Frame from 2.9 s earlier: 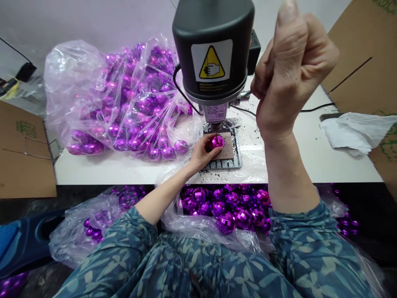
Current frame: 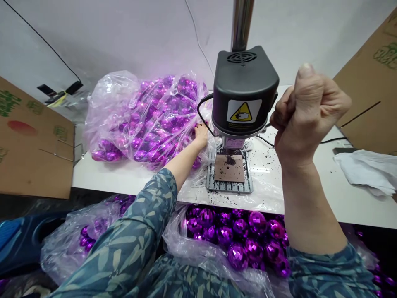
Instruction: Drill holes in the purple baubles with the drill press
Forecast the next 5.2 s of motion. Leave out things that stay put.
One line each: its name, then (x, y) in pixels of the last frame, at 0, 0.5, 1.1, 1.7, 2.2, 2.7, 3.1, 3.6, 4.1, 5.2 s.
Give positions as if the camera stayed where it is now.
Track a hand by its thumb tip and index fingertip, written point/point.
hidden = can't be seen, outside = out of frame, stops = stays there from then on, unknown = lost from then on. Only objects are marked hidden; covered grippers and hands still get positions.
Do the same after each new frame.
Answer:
purple faceted bauble: hidden hidden (201, 140) (223, 159) (228, 164) (229, 165) (230, 165) (230, 166) (229, 166) (281, 267)
drill press lever with red knob: (284, 112) (285, 112) (288, 112) (286, 117) (288, 119) (288, 119) (279, 140) (270, 144) (268, 146) (279, 122)
right hand: (310, 62)/(290, 114) (309, 58)/(291, 113) (325, 67)/(291, 112) (312, 75)/(293, 110) (314, 79)/(294, 111) (312, 81)/(293, 113) (308, 117)/(288, 148) (287, 147)/(285, 165) (277, 159)/(281, 171) (307, 56)/(288, 101)

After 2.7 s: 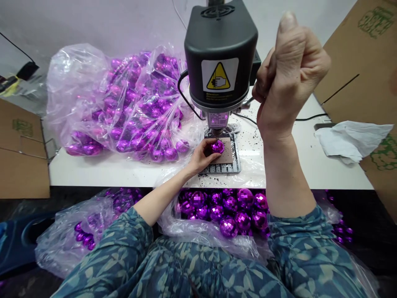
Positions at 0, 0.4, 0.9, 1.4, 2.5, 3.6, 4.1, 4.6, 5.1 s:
purple faceted bauble: (218, 147) (218, 147) (218, 147) (218, 148) (265, 231) hidden hidden hidden hidden
purple faceted bauble: hidden hidden hidden hidden hidden (177, 115) (204, 137) (214, 144) (218, 148)
drill press lever with red knob: (268, 81) (259, 107) (253, 116) (251, 118) (261, 89) (268, 80) (267, 82) stops
left hand: (222, 154)/(216, 141) (222, 154)/(215, 141) (222, 154)/(215, 142) (222, 154)/(215, 141) (257, 246)/(267, 232) (185, 130)/(183, 124) (201, 130)/(204, 130) (217, 148)/(214, 137) (221, 154)/(216, 141)
right hand: (291, 19)/(275, 76) (287, 69)/(270, 117) (268, 114)/(268, 138) (259, 130)/(265, 145) outside/(270, 64) (293, 9)/(271, 74) (289, 12)/(272, 71) (296, 14)/(274, 71) (299, 18)/(276, 74)

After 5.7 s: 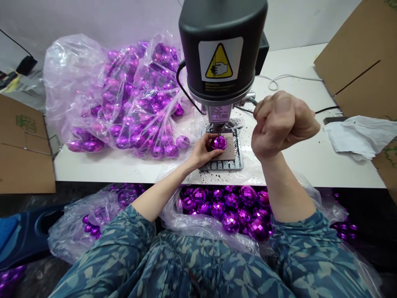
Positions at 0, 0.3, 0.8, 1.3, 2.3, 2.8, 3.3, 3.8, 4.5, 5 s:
purple faceted bauble: (220, 144) (220, 144) (218, 144) (246, 215) hidden hidden hidden hidden hidden hidden
purple faceted bauble: hidden hidden hidden hidden hidden (187, 116) (209, 137) (216, 141) (216, 141) (218, 143)
drill press lever with red knob: (261, 108) (258, 111) (269, 101) (274, 97) (270, 85) (271, 87) (272, 89) stops
left hand: (223, 151)/(218, 136) (224, 151)/(217, 137) (222, 152)/(214, 140) (248, 229)/(253, 211) unknown
right hand: (288, 95)/(277, 128) (267, 117)/(270, 140) (294, 68)/(272, 114) (298, 36)/(277, 94) (300, 18)/(278, 100) (300, 22)/(277, 99) unknown

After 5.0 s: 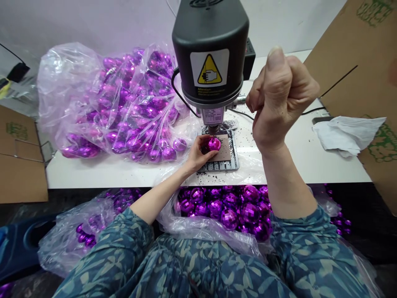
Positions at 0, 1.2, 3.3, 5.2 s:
drill press lever with red knob: (258, 94) (248, 113) (256, 66) (260, 60)
clear plastic bag of purple baubles: (223, 215) (223, 215) (223, 215) (228, 223)
left hand: (218, 151)/(212, 137) (220, 151)/(212, 138) (213, 155)/(204, 145) unknown
right hand: (274, 55)/(268, 100) (252, 122)/(260, 142) outside/(260, 26) (298, 217)/(298, 210)

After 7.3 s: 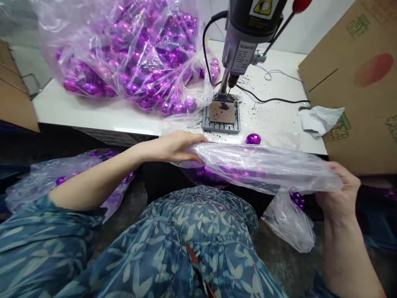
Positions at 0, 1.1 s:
clear plastic bag of purple baubles: (248, 170) (230, 169)
left hand: (201, 163)/(204, 153) (178, 138)/(168, 133)
right hand: (308, 169)/(305, 167) (268, 158)/(277, 149)

